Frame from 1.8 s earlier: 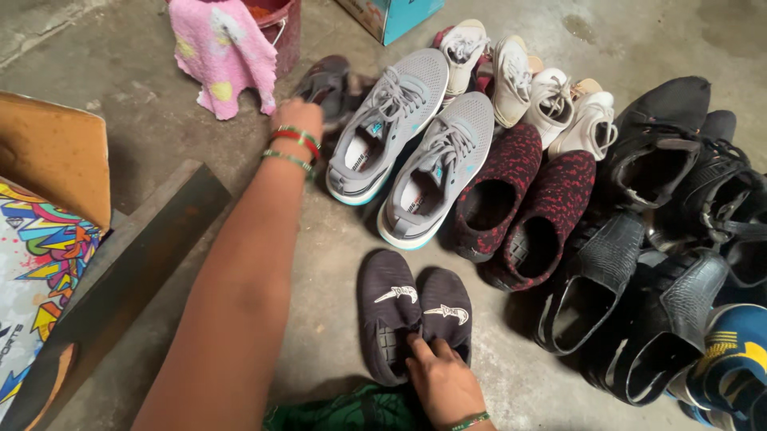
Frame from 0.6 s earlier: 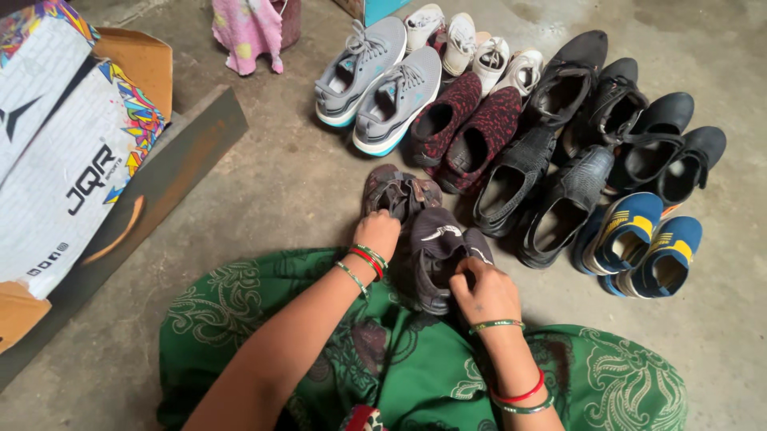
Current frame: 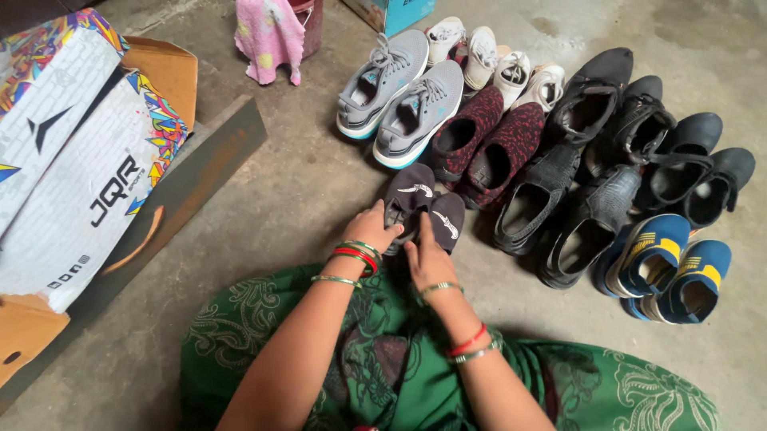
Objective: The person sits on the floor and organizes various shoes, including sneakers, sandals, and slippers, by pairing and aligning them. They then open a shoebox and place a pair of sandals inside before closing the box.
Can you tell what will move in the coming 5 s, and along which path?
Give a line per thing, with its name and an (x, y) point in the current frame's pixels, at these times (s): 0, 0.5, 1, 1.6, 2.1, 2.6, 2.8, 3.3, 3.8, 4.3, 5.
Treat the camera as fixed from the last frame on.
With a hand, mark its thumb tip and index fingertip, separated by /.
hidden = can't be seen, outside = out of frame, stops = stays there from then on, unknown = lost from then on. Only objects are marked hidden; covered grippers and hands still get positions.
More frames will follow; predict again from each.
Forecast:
left hand: (403, 227)/(378, 197) (381, 224)/(373, 202) (410, 219)/(393, 200) (409, 209)/(389, 178) (527, 252)/(523, 239) (603, 253)/(601, 240) (607, 248)/(606, 236) (606, 249)/(602, 237) (604, 250)/(598, 234) (598, 254)/(592, 236) (612, 255)/(602, 234)
right hand: (410, 241)/(428, 214) (447, 254)/(468, 233) (427, 251)/(433, 248) (439, 240)/(462, 223) (525, 247)/(515, 231) (602, 254)/(578, 238) (609, 249)/(585, 233) (607, 252)/(586, 234) (595, 255)/(577, 236) (584, 257)/(567, 236) (595, 254)/(576, 232)

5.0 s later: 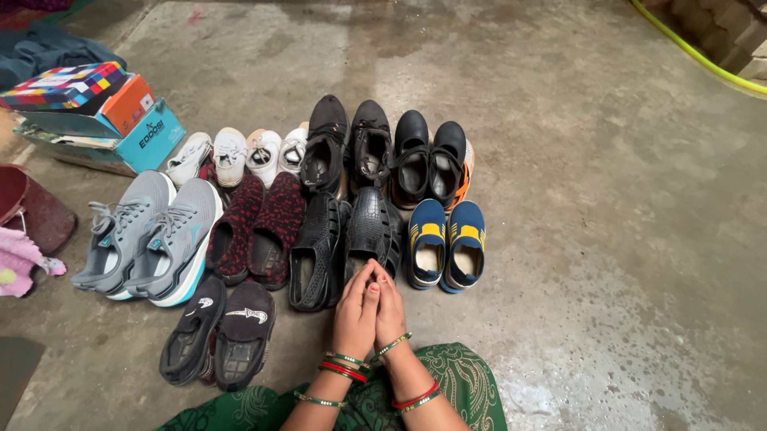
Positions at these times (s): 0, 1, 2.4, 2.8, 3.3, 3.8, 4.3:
left hand: (374, 283)/(370, 264) (366, 292)/(362, 270) (307, 314)/(299, 288) (257, 323)/(250, 295) (218, 344)/(209, 315) (203, 344)/(192, 315) (182, 343)/(179, 318)
right hand: (385, 278)/(369, 262) (379, 282)/(364, 269) (323, 301)/(313, 284) (275, 308)/(268, 290) (232, 325)/(224, 306) (218, 322)/(210, 306) (216, 323)/(208, 304)

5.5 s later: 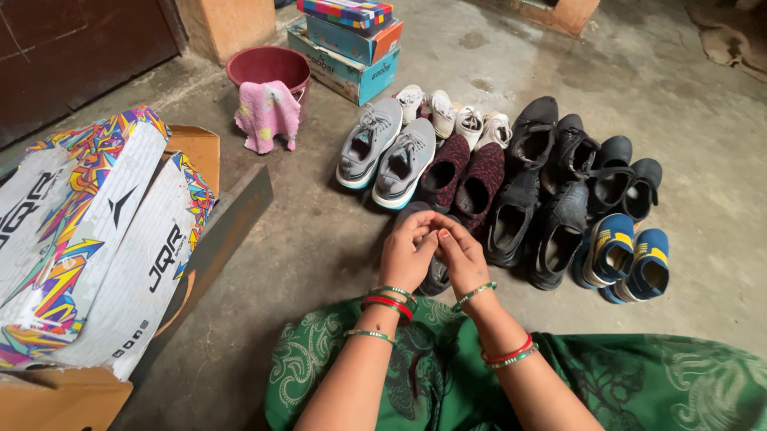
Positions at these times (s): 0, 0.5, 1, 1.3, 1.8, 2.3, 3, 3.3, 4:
orange, blue and white shoebox base: (354, 40) (354, 40) (354, 40) (354, 40) (354, 40) (355, 38) (366, 13) (408, 5) (468, 108)
multicoloured checkered shoebox lid: (348, 11) (348, 11) (348, 11) (348, 11) (348, 11) (369, 21) outside outside (530, 120)
left hand: (436, 233)/(431, 213) (415, 233)/(410, 208) (402, 137)/(398, 115) (398, 86)/(398, 69) (382, 74)/(385, 54) (366, 78)/(361, 68) (375, 84)/(370, 78) (405, 99)/(401, 93) (450, 191)/(455, 180)
right hand: (445, 231)/(433, 216) (422, 223)/(411, 214) (404, 131)/(397, 127) (403, 84)/(397, 79) (391, 68)/(388, 54) (366, 63)/(369, 34) (396, 65)/(399, 33) (471, 63)/(477, 13) (547, 191)/(555, 161)

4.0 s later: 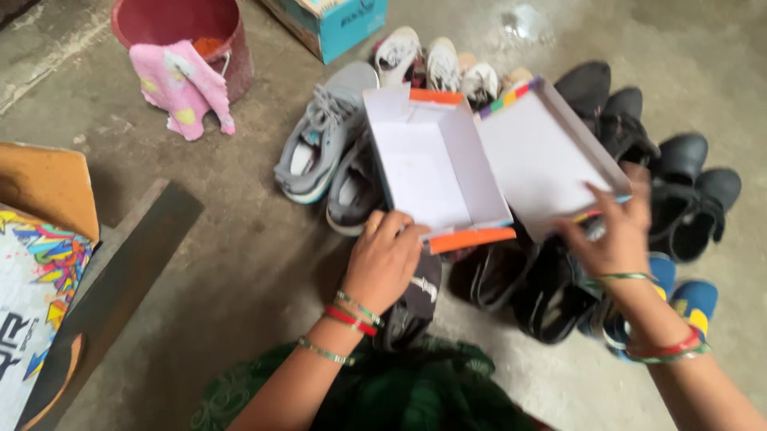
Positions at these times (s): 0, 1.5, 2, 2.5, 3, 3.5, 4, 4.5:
pair of grey sneakers: (336, 150) (336, 150) (336, 150) (336, 150) (336, 150) (336, 150) (336, 150) (356, 146)
orange, blue and white shoebox base: (434, 168) (541, 118) (496, 179) (441, 221) (233, 327) (256, 273) (248, 263) (248, 263)
left hand: (418, 245)/(425, 231) (347, 177)/(298, 124) (363, 174)/(353, 134) (318, 198)/(317, 165) (188, 313)/(168, 272) (244, 313)/(213, 276) (315, 208)/(290, 182) (333, 169)/(317, 144)
right hand: (561, 227)/(580, 188) (664, 163)/(633, 131) (564, 205)/(531, 196) (563, 191)/(531, 187) (271, 392)/(260, 370) (288, 340)/(277, 333) (355, 207)/(350, 198) (434, 114)/(441, 83)

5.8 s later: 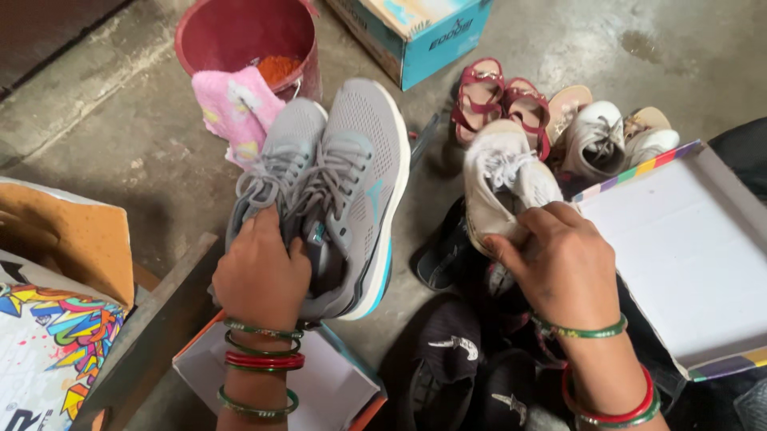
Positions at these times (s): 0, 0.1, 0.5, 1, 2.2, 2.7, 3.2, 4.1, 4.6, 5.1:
pair of grey sneakers: (324, 198) (323, 202) (326, 228) (347, 219) (346, 237) stops
pair of small white sneakers: (508, 186) (504, 175) (482, 201) (454, 223) stops
pair of red strap sandals: (501, 108) (501, 108) (501, 108) (485, 109) (469, 97) outside (246, 415) (279, 386) (265, 426) outside
orange, blue and white shoebox base: (288, 377) (288, 377) (288, 377) (288, 377) (279, 394) (285, 413) (276, 401) (287, 378) (285, 400) (279, 402)
left hand: (297, 242)/(272, 210) (301, 238)/(281, 212) (299, 271)/(282, 242) (333, 241)/(321, 216) (295, 352)/(242, 316) (220, 405)/(179, 367) (250, 409)/(197, 381) (269, 408)/(225, 378) (232, 391)/(159, 380) (224, 389)/(190, 347)
right hand: (490, 242)/(517, 226) (480, 242)/(508, 226) (462, 263)/(479, 255) (484, 159)/(489, 136) (541, 154)/(533, 137) outside (323, 399)/(319, 376) (325, 372)/(337, 344) outside outside

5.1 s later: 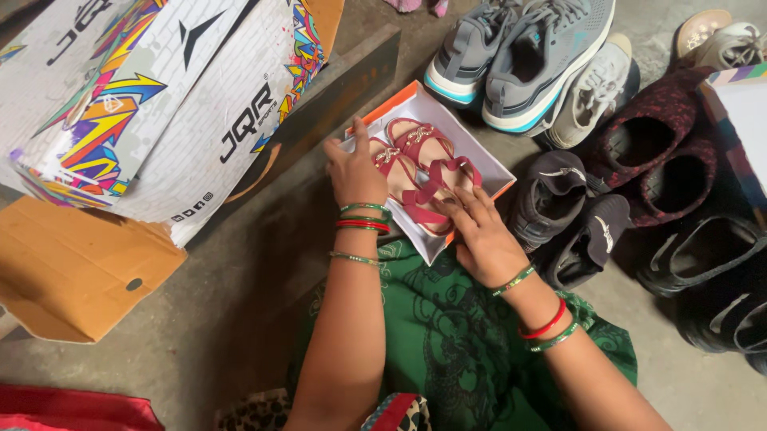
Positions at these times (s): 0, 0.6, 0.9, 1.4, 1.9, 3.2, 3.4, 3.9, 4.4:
pair of red strap sandals: (419, 174) (430, 168) (438, 180) (438, 180) (438, 180) (438, 180) (438, 180) hidden hidden
orange, blue and white shoebox base: (424, 171) (434, 162) (437, 168) (439, 174) (440, 170) (450, 173) (425, 180) (400, 125) (410, 186)
multicoloured checkered shoebox lid: (743, 126) (743, 126) (743, 126) (743, 126) (743, 126) outside (585, 158) (431, 199) (416, 195)
left hand: (365, 166)/(356, 117) (385, 155)/(374, 108) (390, 164)/(368, 125) (405, 223)/(375, 128) (431, 224)/(379, 122) (400, 209)/(378, 123) (388, 206)/(374, 131) (340, 177)/(349, 160) (318, 159)/(331, 147)
right hand: (463, 246)/(440, 200) (427, 257)/(449, 191) (444, 252)/(482, 185) (458, 256)/(475, 210) (478, 254)/(489, 234) outside (681, 180)/(679, 138) (492, 214)/(486, 182) (472, 202)/(479, 174)

